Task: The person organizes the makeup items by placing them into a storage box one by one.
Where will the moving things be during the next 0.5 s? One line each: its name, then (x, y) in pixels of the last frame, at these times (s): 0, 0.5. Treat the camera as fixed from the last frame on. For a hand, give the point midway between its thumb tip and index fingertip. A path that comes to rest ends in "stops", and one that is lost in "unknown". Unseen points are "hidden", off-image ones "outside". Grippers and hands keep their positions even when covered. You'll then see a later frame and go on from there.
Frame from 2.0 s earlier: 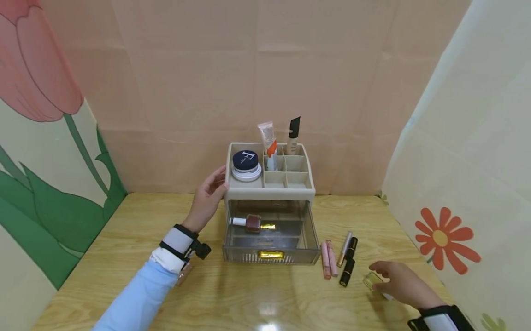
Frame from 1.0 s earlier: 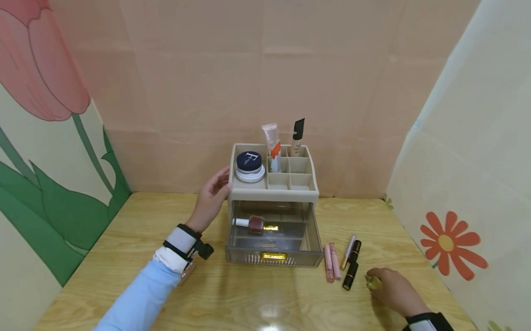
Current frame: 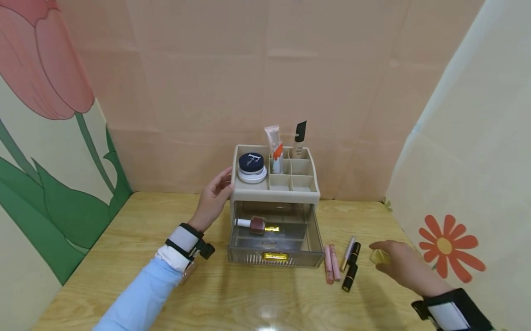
yellow-green nail polish bottle: (379, 257) (366, 232)
right hand: (385, 260) (371, 235)

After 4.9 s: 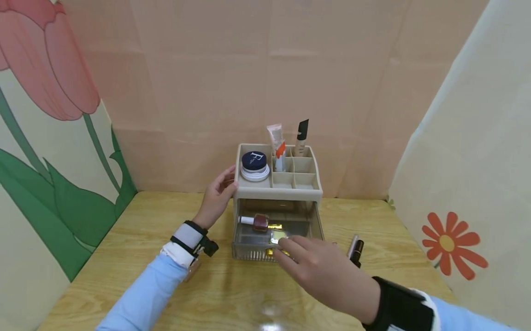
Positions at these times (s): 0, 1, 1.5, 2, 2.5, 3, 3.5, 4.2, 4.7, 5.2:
translucent drawer with gold handle: (276, 234) (279, 234) (278, 234) (279, 234) (280, 229) (279, 223) (278, 215) (277, 208) stops
right hand: (296, 260) (284, 266) (283, 264) (284, 261) (286, 253) (285, 237) (283, 222) (283, 212) (285, 213) (292, 205)

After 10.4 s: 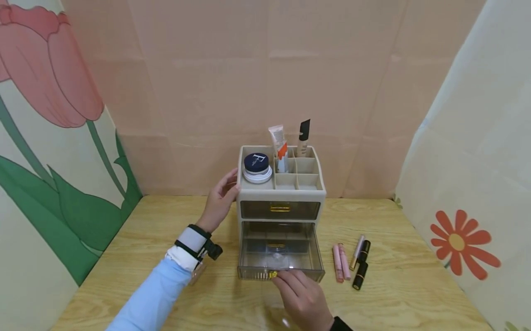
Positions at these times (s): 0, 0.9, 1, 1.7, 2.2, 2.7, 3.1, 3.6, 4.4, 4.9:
black lipstick with gold band: (360, 276) (360, 276) (360, 276) (360, 276) (358, 275) (358, 274) (359, 269) (365, 262) (336, 227) (291, 237)
right hand: (291, 280) (314, 268) (332, 252) (371, 245) (374, 265) (371, 269) (370, 269) (378, 263) (347, 230) (304, 243)

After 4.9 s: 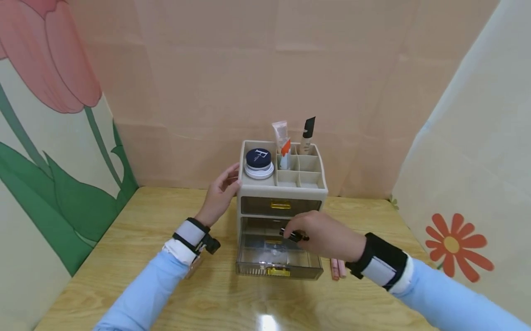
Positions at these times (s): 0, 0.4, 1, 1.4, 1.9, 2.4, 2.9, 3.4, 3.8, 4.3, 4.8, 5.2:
black lipstick with gold band: (293, 235) (273, 255) (270, 260) (269, 261) (269, 268) stops
right hand: (305, 242) (287, 260) (283, 261) (284, 261) (283, 260) (297, 248) (341, 227) (371, 233) (377, 241) (377, 243) stops

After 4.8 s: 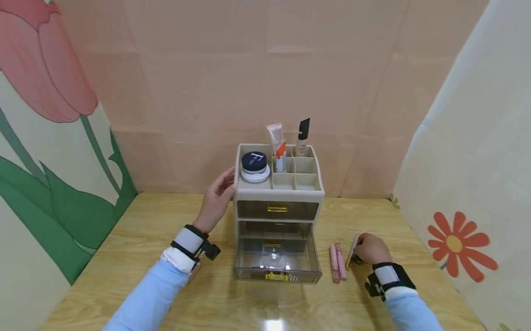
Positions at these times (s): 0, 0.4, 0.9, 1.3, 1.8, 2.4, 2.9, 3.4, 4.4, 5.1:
black lipstick with gold band: (358, 253) (361, 253) (371, 247) (362, 235) (336, 227) (279, 238) (264, 251) (263, 255) (266, 264) (266, 264)
right hand: (371, 247) (374, 245) (381, 238) (369, 228) (346, 228) (291, 241) (279, 254) (278, 256) (280, 254) (320, 231)

